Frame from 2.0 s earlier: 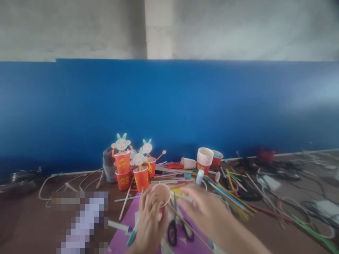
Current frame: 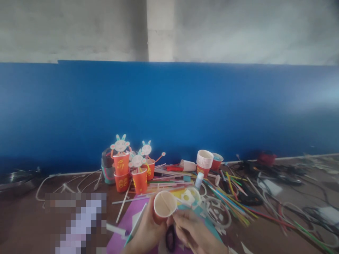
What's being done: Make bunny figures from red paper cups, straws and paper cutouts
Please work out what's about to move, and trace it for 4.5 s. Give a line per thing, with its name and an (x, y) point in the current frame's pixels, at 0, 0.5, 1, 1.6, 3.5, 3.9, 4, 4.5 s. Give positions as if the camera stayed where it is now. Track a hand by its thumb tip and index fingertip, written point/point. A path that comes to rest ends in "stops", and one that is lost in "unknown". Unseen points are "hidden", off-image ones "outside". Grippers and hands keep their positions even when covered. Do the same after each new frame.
thin wooden stick: (179, 226) (179, 227) (179, 228) (178, 227) (188, 229) stops
left hand: (172, 217)/(166, 195) (169, 218)/(164, 198) (168, 219)/(161, 197) (168, 216)/(161, 194) (162, 219)/(162, 194) (160, 223)/(168, 198) (160, 221)/(168, 196) (164, 221)/(169, 201)
right hand: (173, 213)/(170, 225) (173, 214)/(170, 229) (172, 215)/(169, 227) (173, 214)/(169, 227) (176, 216)/(175, 228) (174, 219)/(172, 233) (173, 218)/(171, 232) (176, 220)/(175, 229)

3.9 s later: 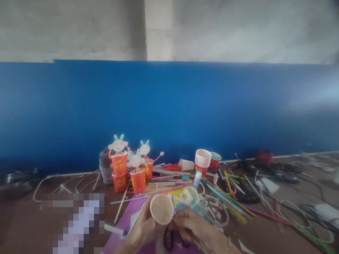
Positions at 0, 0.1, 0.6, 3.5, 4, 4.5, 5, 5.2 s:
red paper cup: (162, 210) (161, 209) (161, 209) (160, 206) (161, 208) (161, 209) (156, 204) (158, 205)
thin wooden stick: (186, 227) (186, 227) (186, 226) hidden (171, 224) (172, 224) (172, 224) (176, 223)
left hand: (158, 222)/(167, 197) (158, 220)/(166, 195) (162, 220)/(167, 200) (155, 197)/(160, 197) (153, 198)/(159, 197) (154, 199)/(160, 201) (153, 195)/(157, 195) (152, 195)/(156, 196)

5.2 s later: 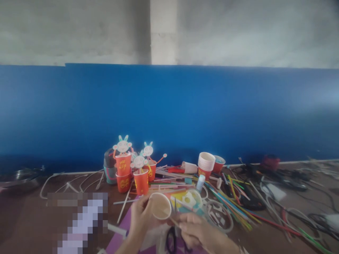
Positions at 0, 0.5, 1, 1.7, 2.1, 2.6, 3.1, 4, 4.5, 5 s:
red paper cup: (160, 207) (155, 202) (155, 203) (155, 204) (156, 205) (158, 206) (158, 208) (159, 207) stops
thin wooden stick: (179, 226) (199, 227) hidden hidden hidden hidden hidden hidden hidden hidden
black-handled scissors: (175, 231) (175, 231) (175, 231) (180, 221) (174, 221) (171, 219) (169, 212) (171, 222) stops
left hand: (154, 197)/(159, 198) (147, 194)/(150, 192) (149, 195)/(152, 193) (149, 195)/(152, 193) (151, 198)/(154, 194) (152, 199)/(156, 198) (152, 198)/(157, 200) (155, 199)/(159, 196) (157, 199)/(161, 198) (157, 200)/(160, 197)
right hand: (178, 226)/(169, 229) (199, 230)/(185, 217) (210, 214)/(203, 219) (187, 224)/(177, 214) (176, 219)/(175, 213) (167, 210)/(168, 212) (169, 202)/(165, 200) (176, 212)/(169, 208) stops

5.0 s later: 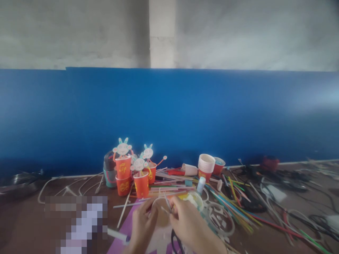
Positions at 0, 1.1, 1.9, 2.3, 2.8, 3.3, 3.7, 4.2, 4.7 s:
black-handled scissors: (174, 226) (171, 231) (167, 211) (167, 209) (167, 210) (168, 210) (174, 227) stops
left hand: (158, 203)/(161, 200) (155, 202)/(157, 205) (155, 203)/(157, 205) (156, 203)/(158, 205) (155, 204)/(158, 204) (156, 204)/(158, 205) (156, 204)/(158, 206) (156, 204)/(157, 206) (157, 201)/(157, 203)
right hand: (177, 217)/(169, 211) (174, 216)/(164, 208) (174, 216)/(162, 208) (174, 217)/(163, 208) (174, 218)/(164, 207) (175, 216)/(164, 208) (174, 215)/(166, 212) stops

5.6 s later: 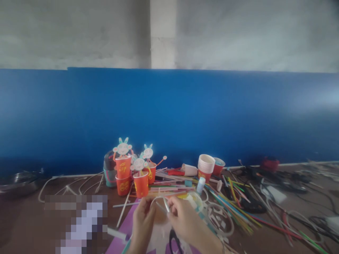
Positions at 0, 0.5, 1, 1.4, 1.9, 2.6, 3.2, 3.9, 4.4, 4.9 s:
black-handled scissors: (172, 226) (173, 226) (174, 226) (173, 226) (172, 225) (174, 225) (178, 228) (170, 228) (192, 215) (182, 231)
right hand: (174, 216)/(167, 212) (175, 215)/(168, 212) (175, 216)/(169, 212) (175, 216)/(168, 213) (174, 216)/(166, 214) (173, 215)/(166, 212) (175, 216)/(171, 212) (172, 216)/(166, 213) (189, 205)/(183, 203) (196, 214)/(190, 214)

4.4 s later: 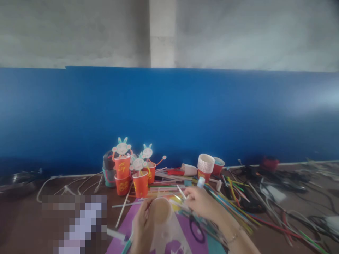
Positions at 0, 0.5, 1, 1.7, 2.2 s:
thin wooden stick: hidden hidden (192, 215) (191, 222) (182, 220)
black-handled scissors: (191, 215) (182, 231) (182, 231) hidden hidden
right hand: (188, 205)/(183, 203) (196, 214)/(190, 214) (179, 198)/(174, 200) (172, 208)/(163, 208) (170, 211)/(161, 210)

